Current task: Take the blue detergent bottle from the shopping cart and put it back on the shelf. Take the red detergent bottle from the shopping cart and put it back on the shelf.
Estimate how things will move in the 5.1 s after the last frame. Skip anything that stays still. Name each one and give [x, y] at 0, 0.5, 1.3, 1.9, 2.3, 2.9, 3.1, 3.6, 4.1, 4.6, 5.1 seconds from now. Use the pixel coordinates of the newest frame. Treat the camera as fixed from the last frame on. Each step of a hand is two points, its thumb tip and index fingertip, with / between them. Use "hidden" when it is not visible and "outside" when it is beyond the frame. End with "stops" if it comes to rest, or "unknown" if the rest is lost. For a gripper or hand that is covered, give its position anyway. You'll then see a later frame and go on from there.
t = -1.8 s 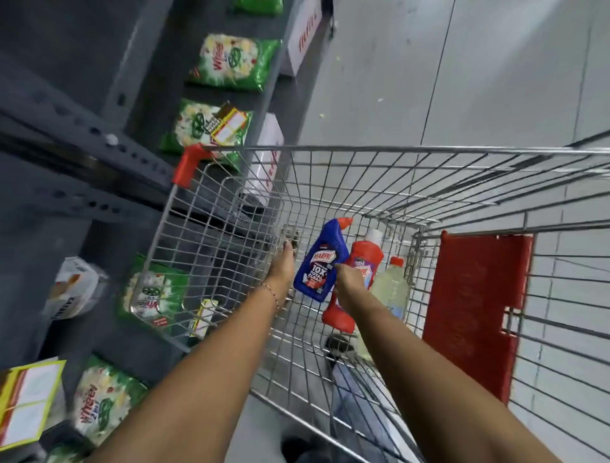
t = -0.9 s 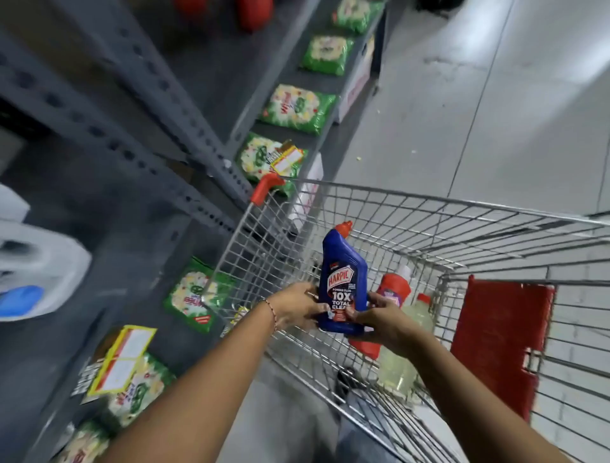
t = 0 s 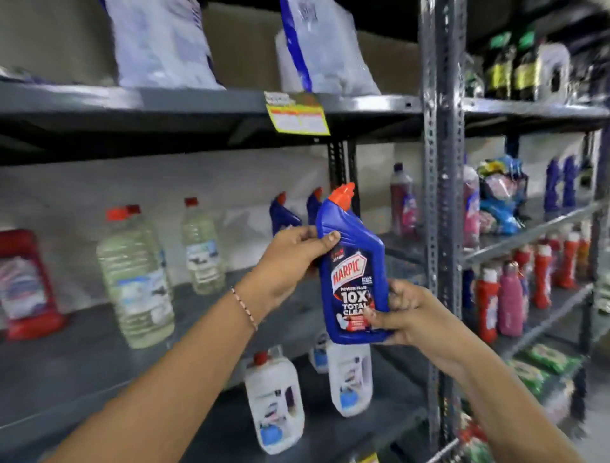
blue Harpic toilet cleaner bottle: [351, 272] [299, 245] [291, 247] [290, 255] stops
red Harpic bathroom cleaner bottle: outside outside outside outside outside outside outside outside [423, 309] [296, 217] [69, 305]
left hand: [337, 241]/[341, 241] [299, 227]/[294, 217] [300, 284]/[286, 274] [459, 352]/[462, 340] outside outside outside outside [436, 366]/[429, 336] [309, 274]/[299, 245] [75, 356]/[79, 334]
right hand: [364, 320]/[362, 297] [308, 280]/[305, 258] [304, 271]/[305, 264] [494, 361]/[484, 351] outside outside outside outside [435, 284]/[418, 282] [299, 185]/[285, 183] [77, 341]/[79, 309]

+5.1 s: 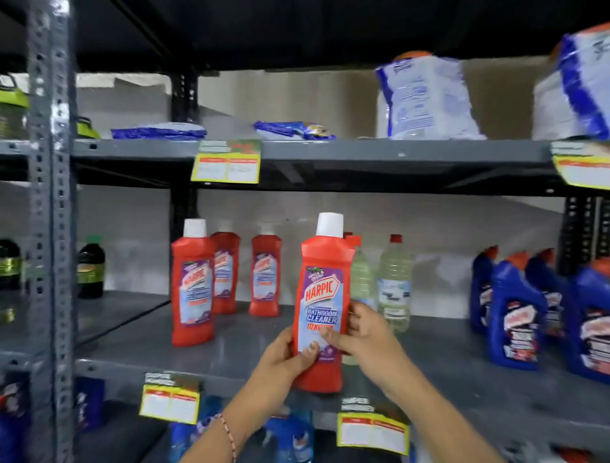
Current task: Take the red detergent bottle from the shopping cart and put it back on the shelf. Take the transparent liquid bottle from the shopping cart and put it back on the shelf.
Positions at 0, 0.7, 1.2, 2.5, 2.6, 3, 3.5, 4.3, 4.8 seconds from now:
red Harpic bathroom cleaner bottle: [323, 307] [261, 285] stops
clear liquid bleach bottle: hidden hidden hidden hidden hidden hidden hidden [523, 311] [442, 311]
left hand: [322, 352]/[317, 333] [243, 328]/[249, 310] [260, 315]/[252, 298] unknown
right hand: [322, 340]/[326, 313] [260, 333]/[267, 305] [303, 337]/[308, 317] unknown

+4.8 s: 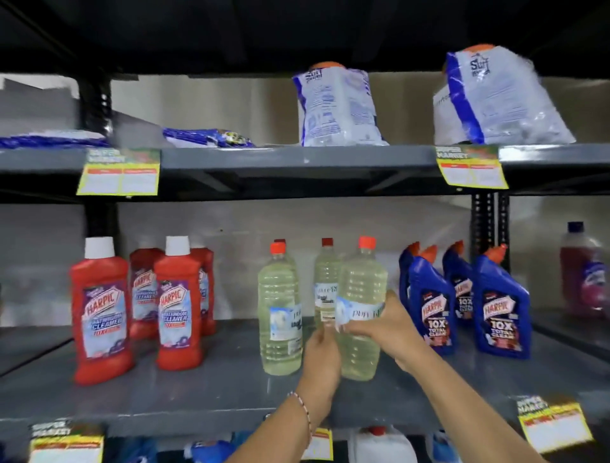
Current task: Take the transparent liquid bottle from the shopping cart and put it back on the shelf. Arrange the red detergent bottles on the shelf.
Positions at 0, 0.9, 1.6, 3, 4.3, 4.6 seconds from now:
red Harpic bathroom cleaner bottle: [178, 307] [178, 307] [178, 307] [164, 306] stops
clear liquid bleach bottle: [361, 311] [342, 308] [339, 308] [342, 315] stops
clear liquid bleach bottle: [280, 311] [289, 310] stops
red Harpic bathroom cleaner bottle: [101, 313] [101, 313] [101, 313] [126, 306] stops
left hand: [332, 324]/[348, 324] [303, 364]/[278, 331] [300, 366]/[286, 335] [105, 360]/[118, 342] [103, 368]/[117, 344] [105, 369]/[120, 344]
right hand: [339, 335]/[356, 300] [328, 363]/[338, 334] [328, 369]/[340, 333] [154, 373]/[172, 345] [146, 371]/[170, 349] [148, 376]/[175, 349]

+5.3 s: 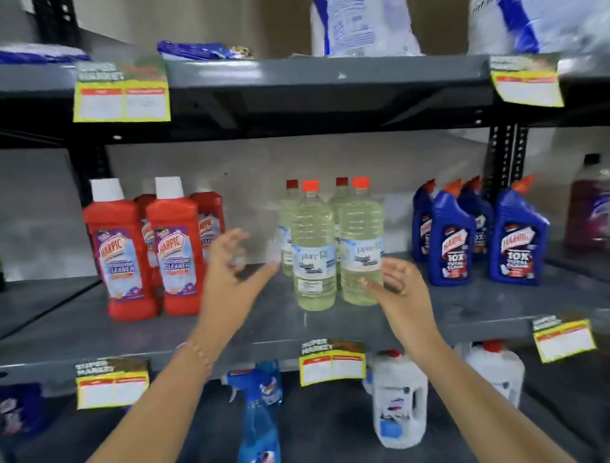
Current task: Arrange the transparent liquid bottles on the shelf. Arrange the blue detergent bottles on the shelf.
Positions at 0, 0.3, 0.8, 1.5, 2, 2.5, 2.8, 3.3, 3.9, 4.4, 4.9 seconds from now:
blue Harpic toilet cleaner bottle: [451, 239] [451, 239] [451, 239] [451, 239] [451, 239] [451, 239] [451, 239] [451, 239] [451, 239] [460, 236] [480, 239]
clear liquid bleach bottle: [314, 248] [309, 249] [297, 249] [298, 249] [300, 247] [297, 248] [297, 248] [301, 248] [306, 249] stops
left hand: [270, 266]/[243, 233] [328, 306]/[306, 277] [320, 302]/[286, 274] [318, 302]/[298, 277] [320, 302]/[307, 277] [319, 303]/[301, 278] [322, 302]/[296, 276] [329, 299]/[293, 271] [334, 263]/[298, 233] [475, 273]/[419, 247] [502, 278]/[476, 263]
right hand: [360, 284]/[379, 264] [343, 300]/[353, 271] [349, 299]/[351, 274] [347, 300]/[350, 275] [346, 303]/[351, 275] [345, 299]/[351, 274] [343, 299]/[353, 274] [343, 299]/[349, 275] [412, 273]/[419, 259] [527, 288]/[530, 265] [529, 277]/[514, 260]

